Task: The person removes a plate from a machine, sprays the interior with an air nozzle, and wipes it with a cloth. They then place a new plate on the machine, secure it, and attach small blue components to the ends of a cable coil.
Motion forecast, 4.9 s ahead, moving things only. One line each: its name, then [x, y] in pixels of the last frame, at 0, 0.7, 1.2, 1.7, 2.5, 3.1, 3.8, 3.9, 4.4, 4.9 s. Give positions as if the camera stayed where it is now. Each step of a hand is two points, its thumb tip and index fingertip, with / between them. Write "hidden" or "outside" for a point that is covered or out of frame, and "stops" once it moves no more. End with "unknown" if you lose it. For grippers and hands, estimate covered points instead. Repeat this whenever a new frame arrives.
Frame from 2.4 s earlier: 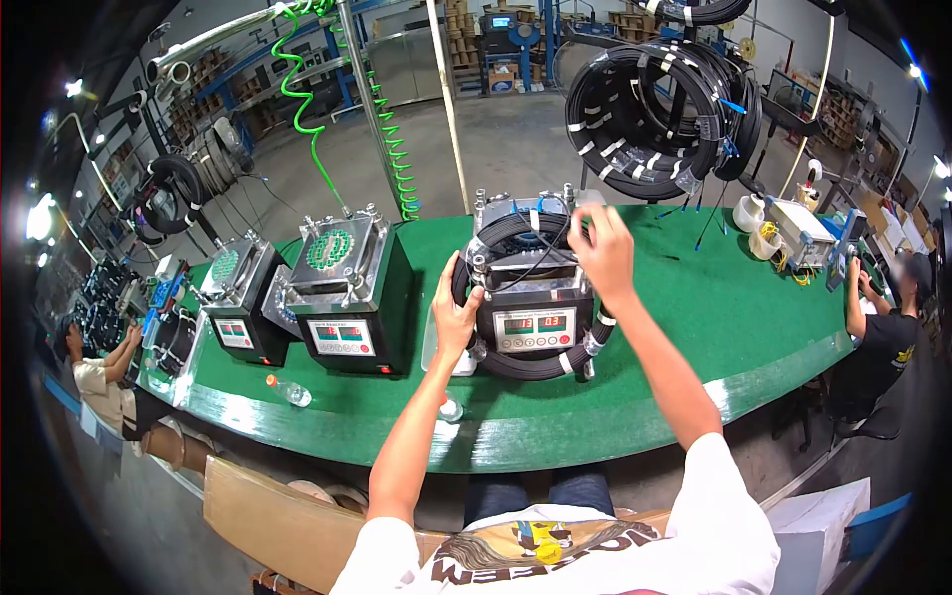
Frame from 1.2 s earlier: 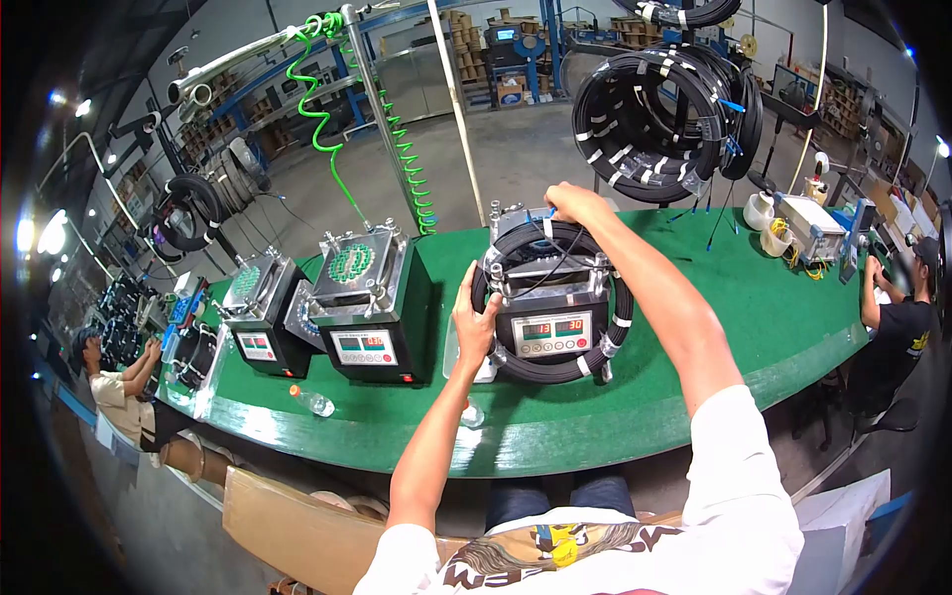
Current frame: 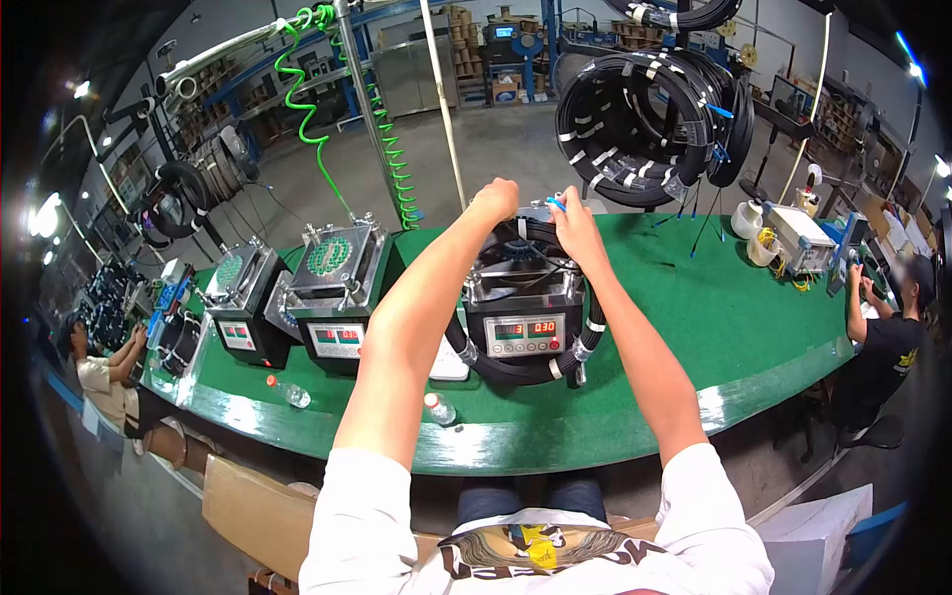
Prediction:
black cable coil with blue connectors: [525, 300] [521, 301] [521, 300] [523, 303] [509, 328] [541, 444] [527, 457] stops
left hand: [502, 212]/[502, 209] [501, 219]/[501, 215] [511, 213]/[502, 217] [450, 273]/[444, 283] [418, 316]/[425, 325] [476, 440]/[476, 450] [500, 405]/[503, 402] [520, 391]/[526, 383] [542, 375]/[540, 358] [542, 370]/[538, 359]
right hand: [554, 205]/[561, 204] [580, 200]/[585, 204] [613, 243]/[611, 246] [614, 279]/[611, 285] [623, 281]/[610, 290] [634, 403]/[627, 412] [591, 372]/[584, 358] [573, 363]/[564, 337] [558, 365]/[545, 351] [564, 360]/[566, 353]

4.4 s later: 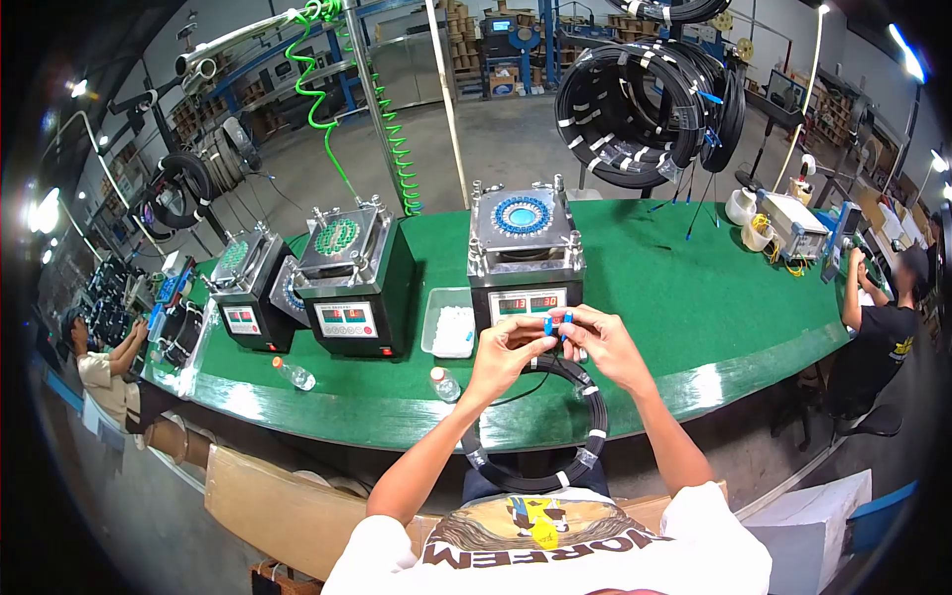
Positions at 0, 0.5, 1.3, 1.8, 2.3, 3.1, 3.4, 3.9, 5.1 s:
small white dust cap: hidden hidden hidden hidden hidden [465, 291] [511, 298] [539, 320] [537, 332]
left hand: [547, 341]/[545, 324] [547, 336]/[543, 325] [554, 336]/[550, 329] [502, 324]/[501, 314] [459, 339]/[462, 326] [458, 295]/[463, 286] [503, 296]/[513, 297] [535, 315]/[545, 307] [530, 323]/[534, 303]
right hand: [563, 328]/[550, 316] [568, 324]/[569, 318] [556, 331]/[551, 325] [560, 327]/[548, 327] [556, 328]/[545, 322] [556, 330]/[545, 327] [550, 331]/[540, 331] [550, 336]/[541, 340] [542, 344]/[534, 343]

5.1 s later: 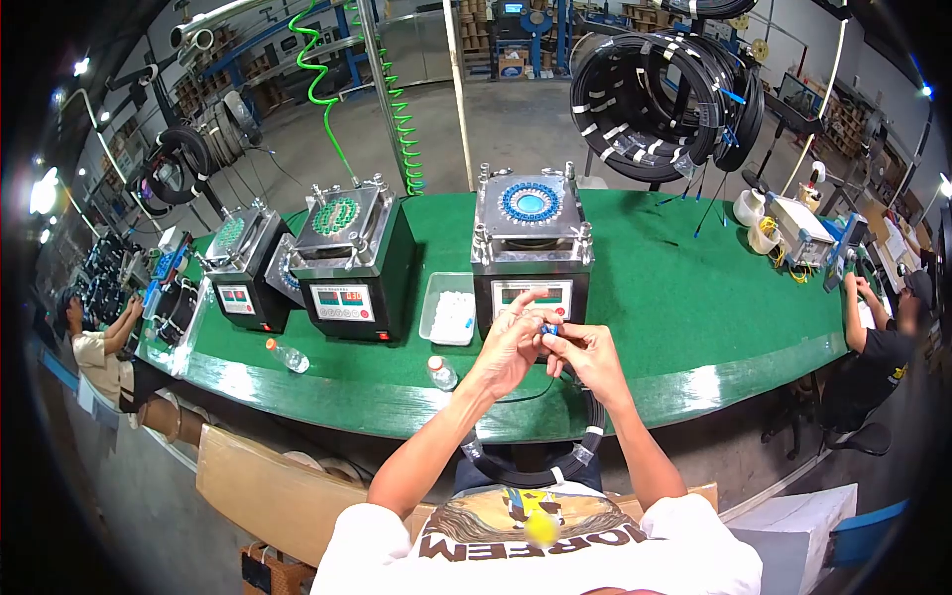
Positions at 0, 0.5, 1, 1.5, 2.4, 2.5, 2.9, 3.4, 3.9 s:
small white dust cap: hidden hidden hidden [457, 299] [555, 333] [557, 332] [550, 336] hidden hidden
left hand: [536, 317]/[540, 296] [451, 288]/[458, 280] [449, 322]/[457, 319] [456, 303]/[457, 301] [550, 335]/[557, 330] [550, 335]/[557, 330] [554, 331]/[562, 320] [515, 366]/[513, 345] [485, 403]/[502, 354]
right hand: [548, 340]/[539, 339] [551, 344]/[539, 341] [555, 341]/[544, 339] [556, 339]/[546, 336] [552, 347]/[550, 359] [553, 346]/[551, 357] [549, 351]/[542, 358] [527, 387]/[526, 396] [533, 451]/[518, 423]

